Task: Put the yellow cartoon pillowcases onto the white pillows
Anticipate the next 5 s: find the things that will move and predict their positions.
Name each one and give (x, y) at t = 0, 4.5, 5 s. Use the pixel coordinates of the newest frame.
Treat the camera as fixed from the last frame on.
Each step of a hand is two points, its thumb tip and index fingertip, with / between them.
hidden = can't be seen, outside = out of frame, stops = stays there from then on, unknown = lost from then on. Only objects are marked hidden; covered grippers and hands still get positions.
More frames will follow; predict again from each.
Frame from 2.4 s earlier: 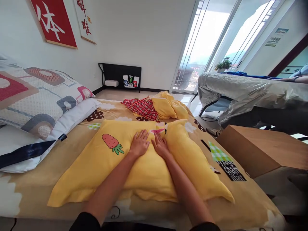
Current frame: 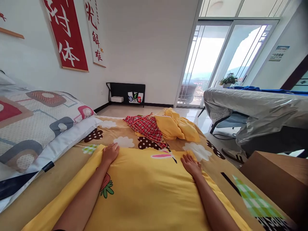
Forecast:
yellow cartoon pillowcase: (173, 128) (173, 128) (188, 127)
right hand: (182, 159)/(183, 156) (172, 132)/(176, 127) unknown

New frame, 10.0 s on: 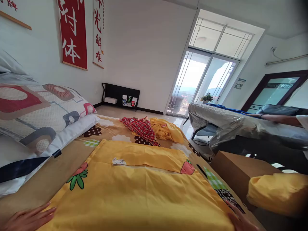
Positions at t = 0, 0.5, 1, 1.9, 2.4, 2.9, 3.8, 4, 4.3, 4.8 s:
yellow cartoon pillowcase: (140, 180) (135, 196) (137, 194) (137, 197) (135, 193) (138, 194) (140, 190) (142, 179) (141, 176) (139, 175)

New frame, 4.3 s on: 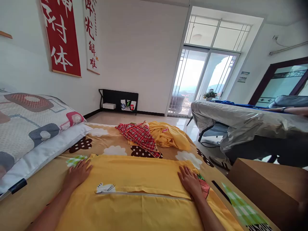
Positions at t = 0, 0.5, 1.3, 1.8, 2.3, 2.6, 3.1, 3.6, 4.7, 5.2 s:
yellow cartoon pillowcase: (140, 202) (137, 202) (139, 207) (140, 212) (134, 214) (139, 211) (138, 212) (138, 211) (131, 194) (131, 196)
pillow with pink and gray squares: (31, 125) (31, 125) (31, 125) (31, 125) (31, 125) (31, 125) (31, 125) (31, 125) hidden outside
left hand: (90, 166)/(90, 160) (133, 171)/(137, 164) (106, 165)/(109, 159) (92, 183)/(95, 172) (126, 190)/(129, 182) (143, 189)/(146, 179) (144, 185)/(145, 176) (144, 176)/(143, 170) unknown

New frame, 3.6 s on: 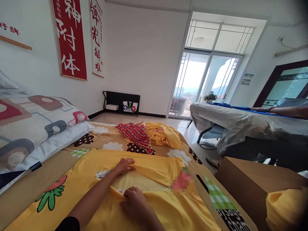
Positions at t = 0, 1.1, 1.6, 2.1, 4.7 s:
yellow cartoon pillowcase: (130, 199) (124, 184) (124, 186) (125, 188) (111, 182)
pillow with pink and gray squares: (34, 123) hidden (14, 126) (14, 126) (16, 147)
right hand: (126, 202)/(124, 202) (131, 188)/(132, 193) unknown

